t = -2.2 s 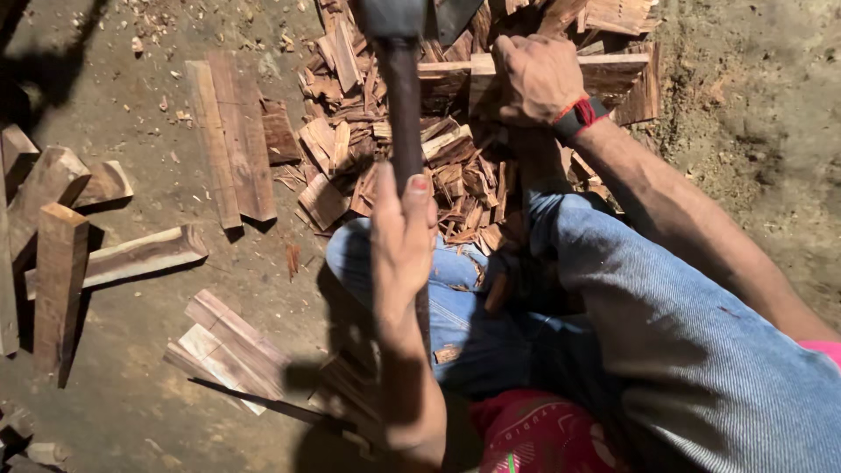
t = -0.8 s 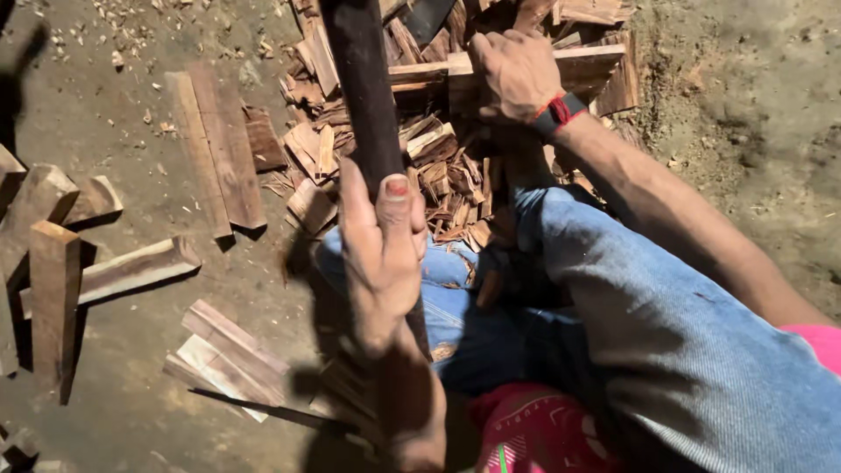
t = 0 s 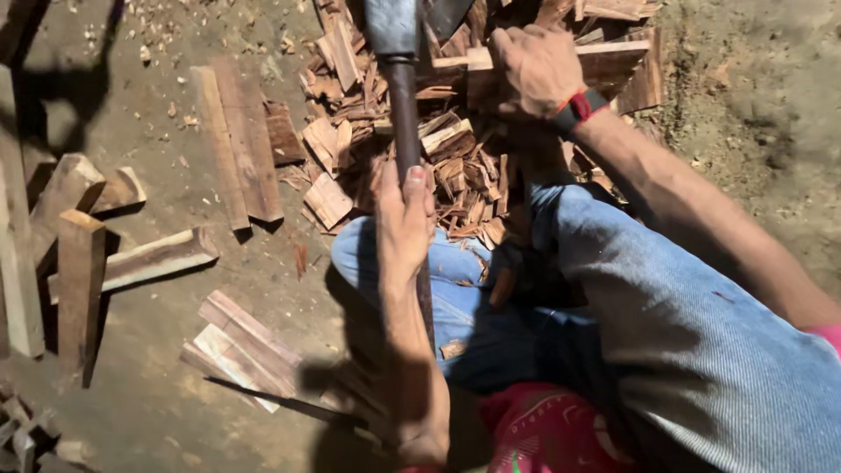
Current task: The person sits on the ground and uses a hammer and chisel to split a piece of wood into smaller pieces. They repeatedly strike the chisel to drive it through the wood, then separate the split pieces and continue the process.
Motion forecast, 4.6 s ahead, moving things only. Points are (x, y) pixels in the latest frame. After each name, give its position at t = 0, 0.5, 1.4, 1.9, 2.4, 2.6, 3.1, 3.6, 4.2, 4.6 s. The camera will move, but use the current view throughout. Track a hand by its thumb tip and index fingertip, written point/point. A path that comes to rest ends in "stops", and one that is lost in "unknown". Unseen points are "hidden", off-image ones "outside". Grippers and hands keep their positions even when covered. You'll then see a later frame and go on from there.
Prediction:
adze with metal head and dark wooden handle: (406, 131) (424, 140) (358, 108) (330, 110) (357, 124) (393, 130) (395, 173) (380, 128) (383, 125) (328, 129)
left hand: (419, 159)/(426, 162) (431, 160)/(425, 145) (387, 194)/(387, 166) (363, 205)/(368, 168) (380, 188)/(390, 180) (408, 173)/(413, 178) (404, 191)/(415, 186) (405, 178)/(416, 170) (408, 178)/(422, 173) (359, 201)/(382, 181)
right hand: (512, 93)/(514, 53) (516, 75)/(508, 51) (507, 97)/(508, 44) (508, 95)/(511, 42) (513, 80)/(515, 50) (507, 99)/(510, 44) (501, 88)/(512, 39) (509, 103)/(519, 50) (519, 74)/(516, 48) (514, 90)/(520, 51)

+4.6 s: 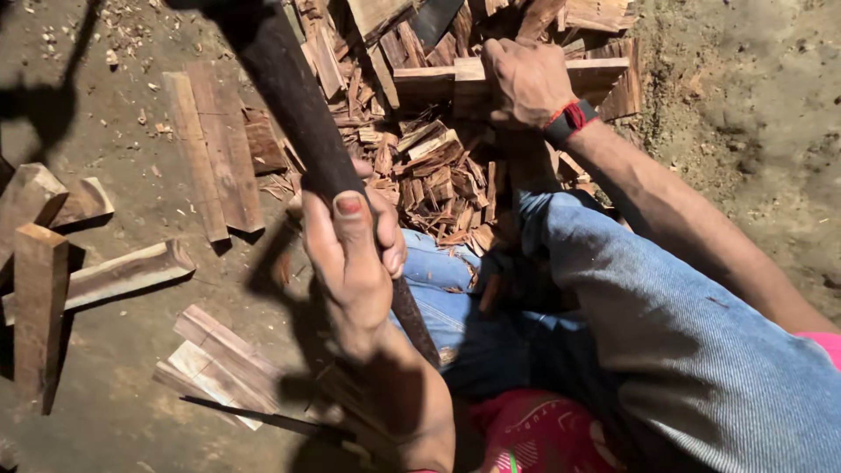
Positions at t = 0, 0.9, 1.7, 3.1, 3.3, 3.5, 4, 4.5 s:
adze with metal head and dark wooden handle: (315, 138) (405, 158) (351, 131) (390, 139) (366, 127) (419, 153) (426, 171) (426, 162)
left hand: (349, 211)/(371, 190) (425, 182)/(432, 189) (378, 198)/(392, 193) (407, 187)/(422, 189) (396, 192)/(408, 186) (436, 175)/(442, 179) (441, 186)/(444, 186) (436, 181)/(440, 184)
right hand: (495, 97)/(502, 59) (494, 96)/(504, 56) (495, 109)/(508, 55) (497, 112)/(503, 58) (497, 104)/(507, 56) (493, 112)/(500, 55) (510, 78)/(508, 59) (496, 97)/(506, 55)

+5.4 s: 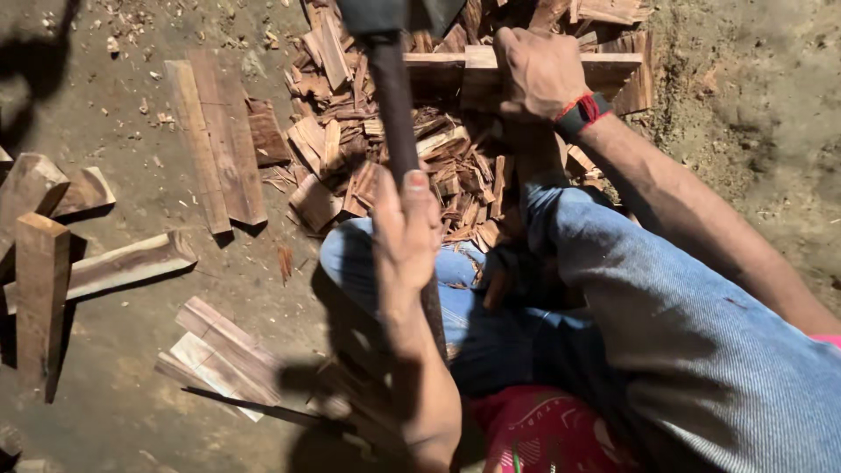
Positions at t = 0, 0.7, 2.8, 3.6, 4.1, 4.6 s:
adze with metal head and dark wooden handle: (399, 129) (396, 189) (396, 187) (405, 184) (406, 183) (405, 166)
notched wooden plank: (522, 78) (518, 67) outside (544, 40) (526, 67) (530, 71)
left hand: (418, 181)/(427, 182) (405, 213)/(417, 216) (407, 205)/(416, 207) (417, 202)/(425, 204) (422, 202)/(430, 203) (415, 194)/(425, 198)
right hand: (502, 105)/(513, 49) (477, 84)/(498, 19) outside (543, 31)/(487, 1) (506, 50)/(480, 20) (502, 69)/(502, 39)

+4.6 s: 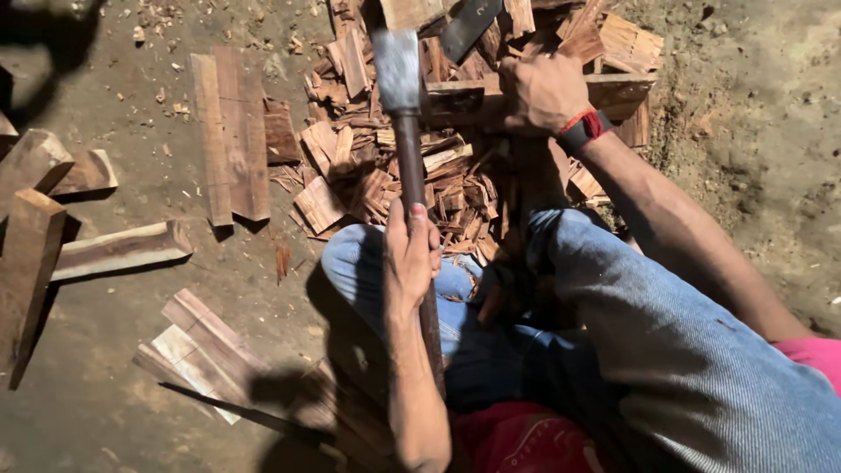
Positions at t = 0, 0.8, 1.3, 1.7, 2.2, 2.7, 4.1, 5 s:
adze with metal head and dark wooden handle: (411, 177) (396, 148) (350, 130) (332, 138) (370, 143) (405, 158) (363, 159) (397, 149)
notched wooden plank: (536, 101) (536, 102) (535, 105) (539, 102) (537, 102) (532, 106) (518, 112) (515, 111)
left hand: (419, 205)/(427, 210) (412, 196)/(423, 190) (385, 203)/(404, 182) (364, 208)/(381, 192) (385, 191)/(402, 187) (411, 180)/(422, 190) (390, 209)/(403, 202) (412, 192)/(425, 197)
right hand: (510, 96)/(512, 69) (505, 99)/(507, 62) (510, 117)/(510, 62) (513, 94)/(505, 55) (507, 120)/(513, 60) (503, 121)/(504, 57) (497, 127)/(501, 74) (492, 130)/(498, 60)

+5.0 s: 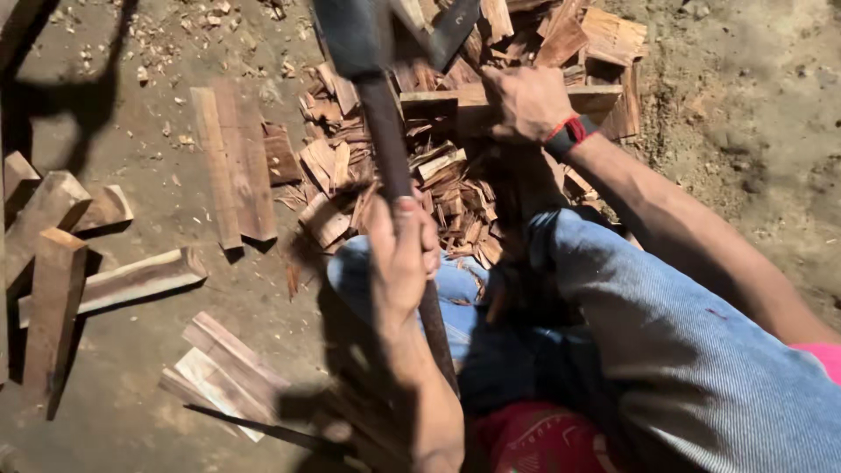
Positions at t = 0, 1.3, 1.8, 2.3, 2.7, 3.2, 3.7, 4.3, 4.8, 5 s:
adze with metal head and dark wooden handle: (392, 160) (296, 139) (316, 155) (416, 204) (389, 217) (391, 189) (373, 165) (343, 158) (363, 157) (401, 161)
left hand: (409, 201)/(423, 205) (353, 217)/(375, 194) (352, 223)/(373, 210) (428, 225)/(434, 235) (402, 235)/(413, 239) (407, 225)/(414, 223) (390, 198)/(404, 197) (367, 208)/(383, 203) (382, 207)/(395, 203) (421, 200)/(426, 205)
right hand: (489, 131)/(489, 62) (496, 131)/(500, 66) (499, 131)/(499, 60) (481, 108)/(499, 52) (493, 109)/(485, 48) (502, 115)/(500, 71) (500, 114)/(506, 72) (510, 97)/(509, 75) (509, 103)/(504, 75) (506, 107)/(506, 77)

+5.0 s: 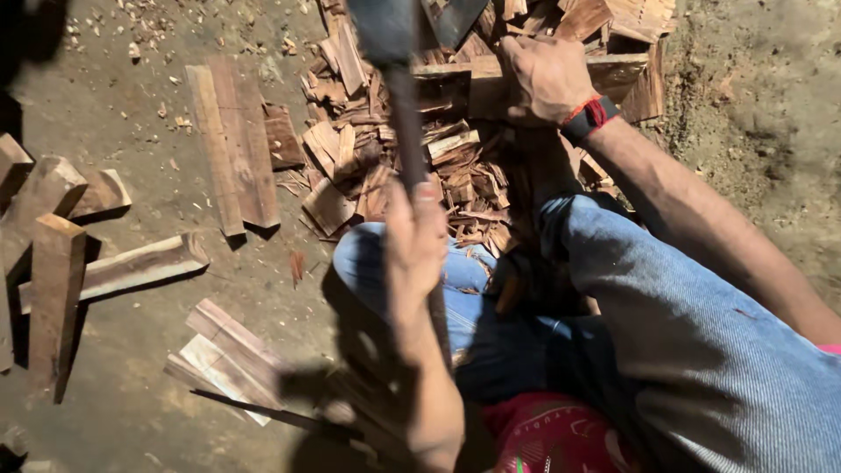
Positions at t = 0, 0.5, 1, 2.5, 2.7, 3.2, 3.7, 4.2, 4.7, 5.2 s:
adze with metal head and dark wooden handle: (409, 145) (405, 136) (376, 137) (419, 205) (431, 202) (429, 203) (378, 167) (371, 120) (366, 120) (412, 146)
left hand: (430, 186)/(435, 191) (428, 188)/(433, 186) (403, 191)/(415, 186) (430, 226)/(440, 231) (442, 223)/(450, 229) (438, 224)/(449, 217) (397, 205)/(409, 194) (393, 182)/(404, 172) (386, 172)/(401, 169) (431, 179)/(435, 183)
right hand: (516, 87)/(517, 55) (508, 114)/(513, 48) (508, 113)/(513, 48) (481, 99)/(498, 26) (481, 116)/(478, 36) (493, 89)/(510, 24) (503, 115)/(507, 52) (504, 112)/(508, 48) (508, 89)/(503, 42) (503, 87)/(498, 38)

